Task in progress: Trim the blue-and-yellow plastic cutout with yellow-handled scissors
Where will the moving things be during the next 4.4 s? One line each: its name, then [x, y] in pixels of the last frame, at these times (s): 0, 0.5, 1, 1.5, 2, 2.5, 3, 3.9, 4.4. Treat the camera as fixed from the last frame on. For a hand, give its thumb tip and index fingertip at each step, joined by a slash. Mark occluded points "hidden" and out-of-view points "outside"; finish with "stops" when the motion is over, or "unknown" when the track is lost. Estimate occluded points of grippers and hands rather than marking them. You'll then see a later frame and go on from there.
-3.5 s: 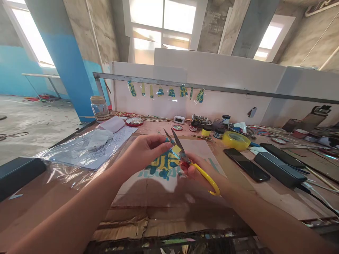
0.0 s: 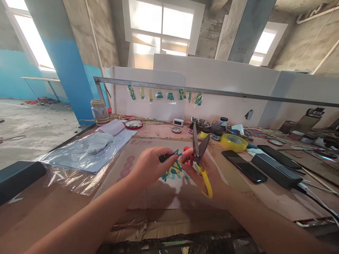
yellow and red handled scissors: [199, 161] [203, 160] [204, 150] [191, 158] [188, 162] [185, 162] [186, 162] [200, 149] [208, 146]
blue-and-yellow plastic cutout: [172, 165] [175, 164] [176, 163] [168, 158] [168, 156] [165, 155] [166, 158] [173, 173] [184, 138]
left hand: [176, 156]/[173, 164] [175, 156]/[178, 156] [175, 159]/[185, 156] [170, 149]/[172, 149] [170, 149]/[164, 141] [170, 148]/[165, 147] [171, 149]/[168, 151] [178, 164]/[172, 164] [177, 151]/[172, 149]
right hand: [184, 164]/[185, 159] [186, 161]/[186, 157] [190, 157]/[188, 149] [194, 166]/[180, 160] [188, 171]/[176, 166] [185, 169]/[176, 165] [188, 171]/[177, 167] [187, 157]/[188, 150] [188, 150]/[194, 145]

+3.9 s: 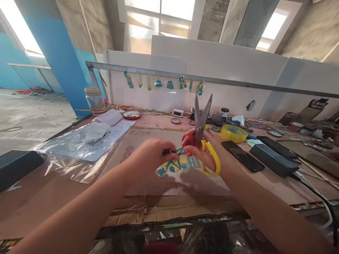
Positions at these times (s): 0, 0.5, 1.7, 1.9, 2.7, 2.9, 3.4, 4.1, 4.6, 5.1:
yellow and red handled scissors: [200, 138] [208, 136] [187, 151] [188, 152] [188, 152] [188, 152] [187, 152] [185, 153] stops
blue-and-yellow plastic cutout: [173, 162] [184, 127] [166, 116] [165, 115] [165, 114] [165, 114] [164, 115] [168, 122] [171, 125] [171, 125]
left hand: [177, 153]/[172, 154] [176, 141]/[172, 139] [162, 129]/[155, 136] [163, 128]/[158, 135] [163, 127]/[156, 134] [163, 127]/[157, 135] [163, 126]/[158, 133] [165, 132]/[162, 139] [165, 132]/[158, 141] [167, 132]/[160, 139]
right hand: [186, 146]/[188, 140] [188, 139]/[194, 135] [186, 161]/[176, 155] [186, 161]/[176, 154] [185, 158]/[178, 156] [184, 158]/[177, 156] [178, 157]/[178, 156] [189, 163]/[175, 160] [180, 161]/[178, 161] [180, 160]/[178, 161]

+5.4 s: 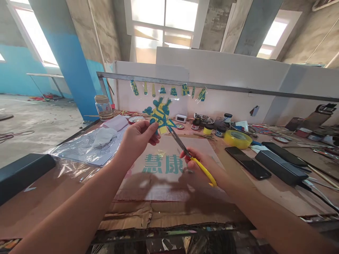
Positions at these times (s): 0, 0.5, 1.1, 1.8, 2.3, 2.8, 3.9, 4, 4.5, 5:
yellow and red handled scissors: [190, 155] [199, 142] [193, 154] [190, 155] [189, 155] [193, 149] [203, 143] [204, 143] [203, 142] [194, 152]
blue-and-yellow plastic cutout: [160, 116] [173, 133] [180, 158] [177, 160] [179, 157] [183, 149] [185, 147] [186, 146] [171, 128] [164, 118]
left hand: [160, 123]/[156, 132] [172, 138]/[165, 145] [175, 139]/[170, 122] [175, 136]/[175, 132] [175, 135]/[174, 136] [163, 135]/[160, 139] [162, 143]/[160, 146] [165, 136]/[169, 146] [171, 134]/[166, 142] [162, 125]/[155, 132]
right hand: [182, 163]/[181, 160] [190, 149]/[190, 148] [186, 158]/[185, 155] [184, 161]/[180, 154] [183, 162]/[180, 151] [188, 154]/[186, 148] [193, 151]/[201, 148] [193, 151]/[198, 147] [204, 145]/[193, 145] [192, 161]/[183, 155]

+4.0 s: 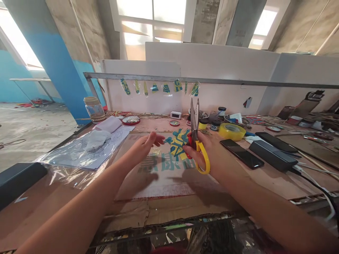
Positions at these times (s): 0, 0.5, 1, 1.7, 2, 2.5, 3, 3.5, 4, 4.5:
yellow and red handled scissors: [195, 138] [194, 138] [186, 148] [185, 151] [185, 151] [185, 152] [185, 151] [186, 148] [183, 152] [182, 154]
blue-and-yellow plastic cutout: [178, 143] [163, 126] [154, 117] [158, 121] [158, 121] [158, 120] [157, 120] [161, 135] [163, 148] [162, 154]
left hand: [158, 135]/[163, 144] [163, 132]/[159, 140] [152, 123]/[146, 131] [155, 128]/[148, 135] [155, 128]/[148, 135] [155, 128]/[148, 135] [155, 127]/[149, 135] [168, 143]/[165, 146] [165, 136]/[160, 138] [167, 137]/[163, 141]
right hand: [186, 148]/[190, 143] [194, 141]/[186, 141] [184, 157]/[177, 152] [181, 159]/[177, 154] [181, 158]/[177, 155] [179, 158]/[177, 156] [178, 161]/[178, 156] [189, 157]/[180, 154] [184, 163]/[176, 159] [182, 163]/[177, 161]

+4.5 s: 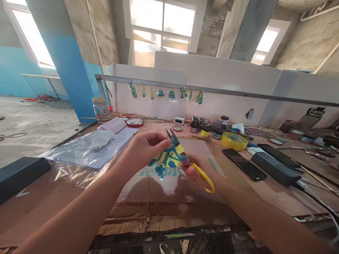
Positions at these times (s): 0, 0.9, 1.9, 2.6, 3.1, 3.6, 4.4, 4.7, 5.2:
yellow and red handled scissors: [188, 159] [187, 160] hidden [187, 160] [187, 160] [189, 154] [192, 147] [190, 150] [188, 153]
blue-and-yellow plastic cutout: [168, 158] [175, 160] [176, 161] [176, 162] [176, 161] [175, 160] [192, 146] stops
left hand: [175, 142]/[169, 146] [174, 146]/[169, 150] [175, 146]/[170, 152] [175, 146]/[169, 151] [174, 147]/[169, 151] [175, 145]/[168, 150] [164, 131]/[169, 132] [170, 143]/[172, 134] [169, 149]/[170, 150]

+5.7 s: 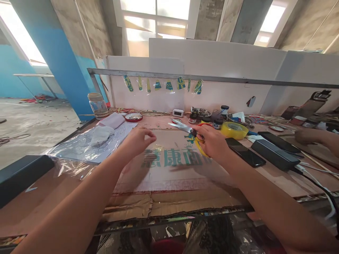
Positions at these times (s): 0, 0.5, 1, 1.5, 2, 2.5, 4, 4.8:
yellow and red handled scissors: [194, 133] [200, 131] [199, 134] [201, 131] [210, 130] [196, 137] hidden [185, 149]
blue-and-yellow plastic cutout: [191, 138] [188, 138] [186, 141] [186, 141] [185, 138] [176, 137] [164, 120] [166, 119]
left hand: [157, 138]/[155, 141] [159, 148]/[159, 145] [158, 145]/[157, 148] [158, 145]/[159, 139] [182, 154]/[180, 146] [169, 131]/[166, 135] [165, 126]/[161, 126] [162, 122]/[155, 126]
right hand: [200, 138]/[190, 130] [195, 137]/[192, 126] [193, 139]/[191, 129] [193, 137]/[192, 128] [193, 134]/[199, 128] [183, 143]/[186, 136] unknown

